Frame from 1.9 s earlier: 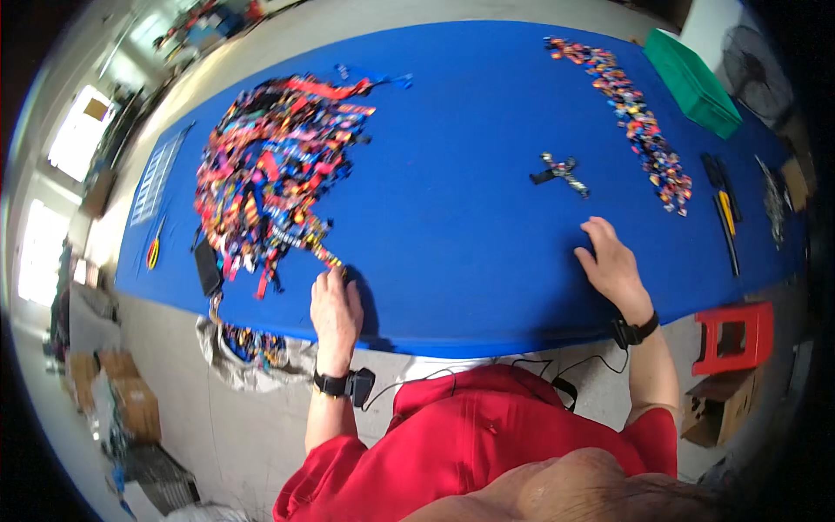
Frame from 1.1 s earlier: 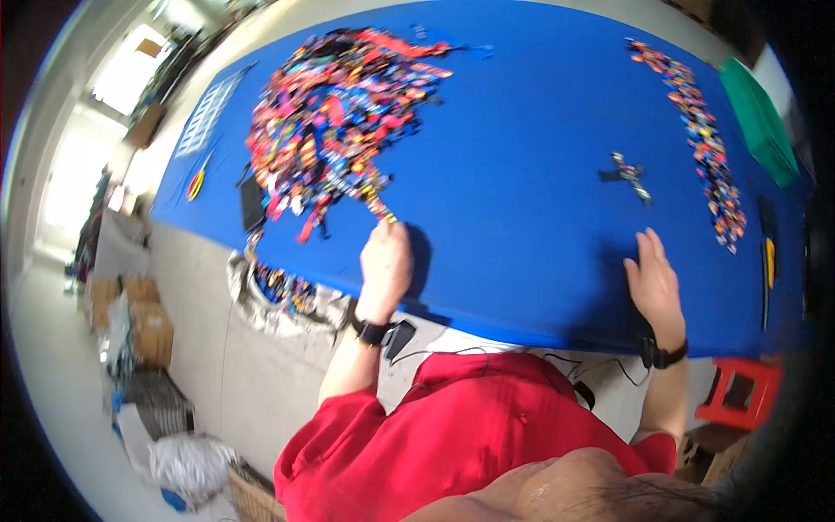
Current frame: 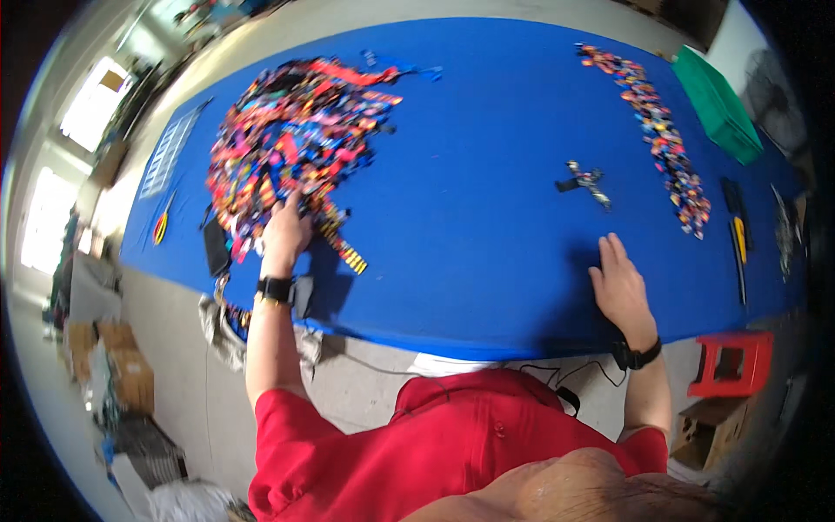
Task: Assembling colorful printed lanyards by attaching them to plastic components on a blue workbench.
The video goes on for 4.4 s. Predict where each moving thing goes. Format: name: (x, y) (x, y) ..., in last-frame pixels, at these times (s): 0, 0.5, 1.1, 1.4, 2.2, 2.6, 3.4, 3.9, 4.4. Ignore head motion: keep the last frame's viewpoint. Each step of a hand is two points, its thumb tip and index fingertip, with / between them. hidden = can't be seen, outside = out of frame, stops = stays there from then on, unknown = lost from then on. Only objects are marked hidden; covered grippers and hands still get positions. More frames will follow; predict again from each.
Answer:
blue printed lanyard strap: hidden hidden (308, 186) (354, 216) (445, 249) (456, 255) (519, 272) (551, 239) (530, 224)
left hand: (306, 218)/(297, 188) (295, 209)/(290, 199) (339, 212)/(332, 191) (445, 279)/(441, 249) (524, 344)/(536, 291) (505, 292)/(515, 267) (487, 267)/(478, 274) (480, 223)/(472, 230) (500, 202)/(502, 213)
right hand: (597, 271)/(607, 241) (596, 274)/(610, 243) (604, 270)/(613, 240) (603, 269)/(611, 240) (543, 296)/(535, 297) (532, 309)/(534, 310) (601, 279)/(601, 288) (632, 256)/(641, 267) (538, 218)/(530, 200)

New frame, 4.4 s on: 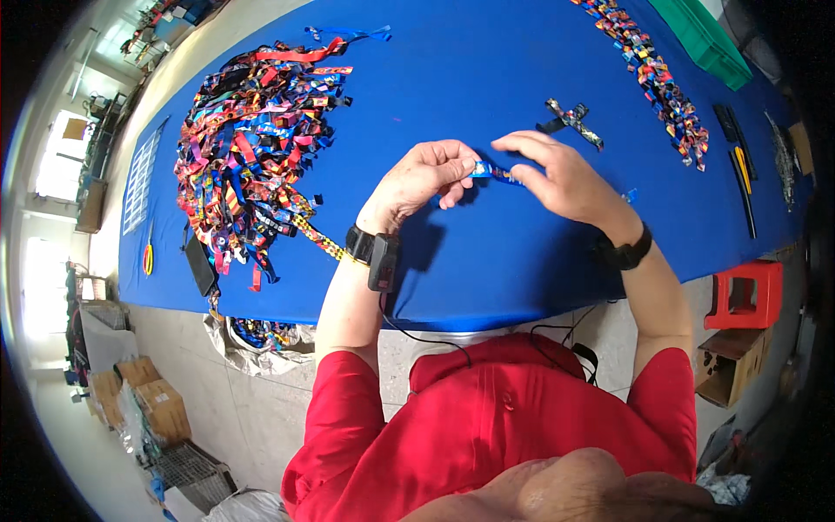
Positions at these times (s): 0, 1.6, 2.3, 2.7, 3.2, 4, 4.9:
blue printed lanyard strap: (511, 177) (501, 178) (499, 173) (502, 166) (492, 177) (484, 180) (450, 146)
left hand: (474, 160)/(478, 171) (470, 160)/(471, 155) (472, 161)/(477, 156) (471, 160)/(477, 156) (469, 161)/(475, 162) (474, 166)/(475, 172) (413, 133)/(419, 133)
right hand: (519, 170)/(507, 151) (480, 154)/(480, 148) (483, 146)/(479, 142) (489, 137)/(485, 137) (478, 156)/(474, 151) (477, 153)/(476, 158) (480, 167)/(475, 149)

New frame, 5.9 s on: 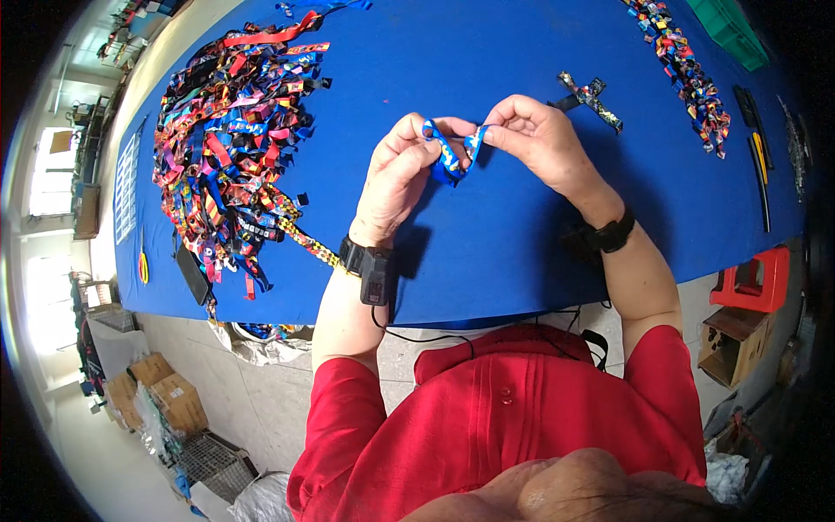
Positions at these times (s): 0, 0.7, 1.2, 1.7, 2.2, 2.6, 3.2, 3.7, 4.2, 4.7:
blue printed lanyard strap: (455, 159) (470, 159) (471, 155) (469, 142) (464, 133) (460, 133) (469, 154) (474, 158) (485, 157) (479, 163)
left hand: (436, 140)/(437, 141) (456, 149)/(452, 148) (453, 146)/(452, 149) (440, 129)/(439, 131) (427, 124)/(429, 127) (415, 123)/(417, 122) (455, 138)/(456, 144) (463, 145)/(462, 148) (477, 142)/(472, 148) (473, 149)/(467, 151)
right hand: (488, 132)/(488, 126) (491, 127)/(484, 119) (485, 132)/(476, 130) (490, 119)/(487, 119) (504, 104)/(498, 111) (498, 111)/(493, 115) (484, 130)/(481, 137) (479, 140)/(478, 143) (485, 138)/(484, 138) (483, 142)/(476, 141)

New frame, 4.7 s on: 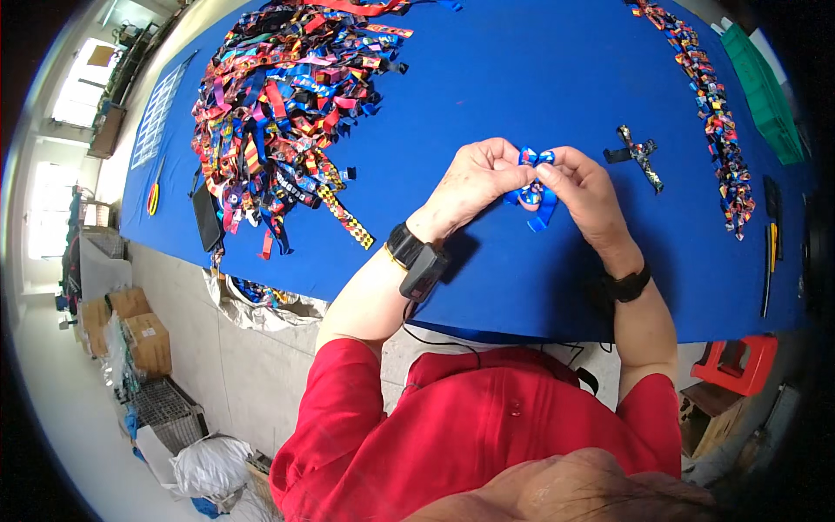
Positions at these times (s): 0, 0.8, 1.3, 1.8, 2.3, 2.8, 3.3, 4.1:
blue printed lanyard strap: (534, 187) (554, 177) (548, 177) (550, 180) (550, 185) stops
left hand: (533, 172)/(526, 172) (429, 155)/(434, 145) (205, 228)/(205, 229) (222, 201)/(201, 214) (225, 195)/(199, 215) (224, 205)/(200, 220) stops
right hand: (543, 168)/(535, 165) (562, 151)/(554, 147) (560, 149)/(552, 147) (559, 152)/(553, 155) (555, 159)/(549, 160) stops

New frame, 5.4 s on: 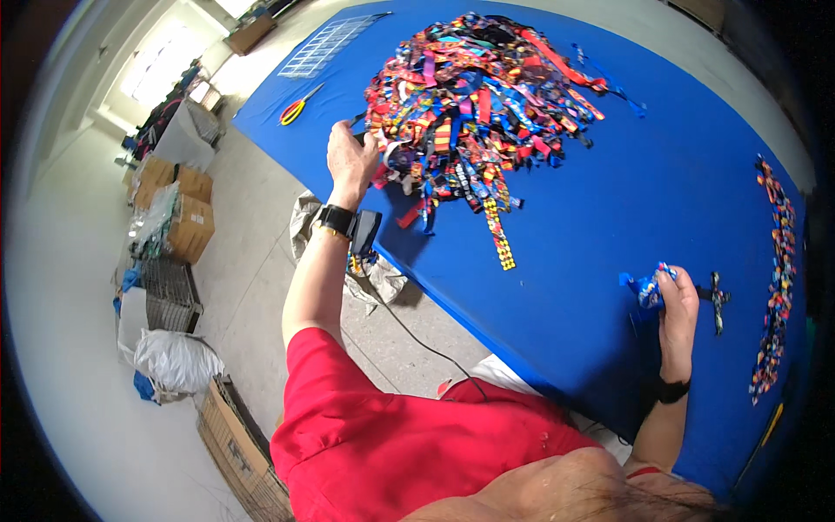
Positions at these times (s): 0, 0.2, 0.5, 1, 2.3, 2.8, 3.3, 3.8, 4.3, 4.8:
blue printed lanyard strap: (650, 288) (649, 291) (662, 282) (671, 284) (663, 275) stops
left hand: (368, 134)/(348, 127) (486, 141)/(474, 117) (661, 250)/(655, 232) (672, 269)/(668, 272) (666, 253)/(666, 258) (664, 255)/(666, 260) (664, 268)/(667, 273) (664, 265)/(667, 271) (664, 274)/(665, 278) (662, 268)/(661, 271)
right hand: (665, 273)/(659, 271) (665, 274)/(659, 271) (675, 266)/(671, 262) (687, 266)/(682, 262) (687, 262)/(686, 256) (683, 262)/(685, 256) (675, 262)/(680, 259) (673, 263)/(678, 258) stops

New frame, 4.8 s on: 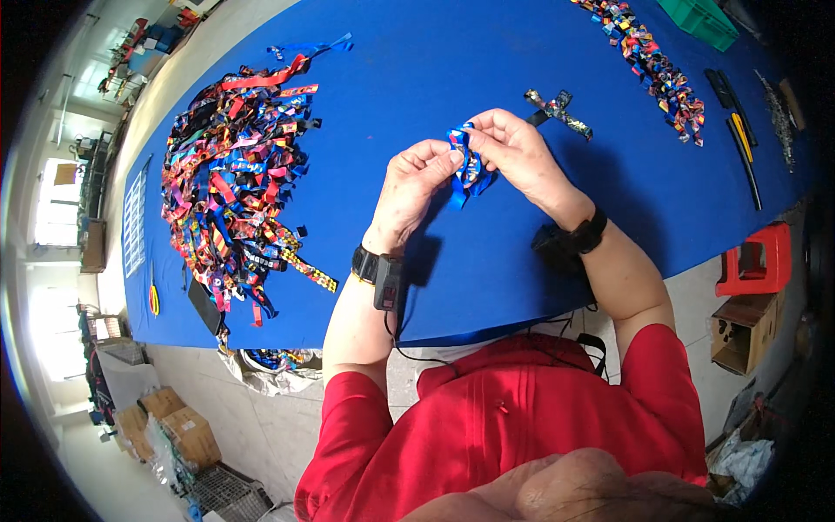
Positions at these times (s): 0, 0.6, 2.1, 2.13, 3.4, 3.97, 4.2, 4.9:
blue printed lanyard strap: (468, 163) (461, 160) (460, 157) (459, 157) (468, 175) (471, 170) (471, 173) (450, 162)
left hand: (457, 154)/(462, 155) (442, 143)/(449, 143) (444, 146)/(439, 142) (443, 146)/(439, 143) (458, 161)/(461, 144) (458, 157)/(459, 147) (461, 163)/(460, 154) (454, 156)/(445, 155)
right hand: (469, 135)/(463, 130) (473, 128)/(470, 126) (474, 133)/(475, 119) (473, 133)/(474, 119) (462, 154)/(461, 130) (468, 143)/(465, 130) (468, 138)/(464, 147) (465, 156)/(464, 150)

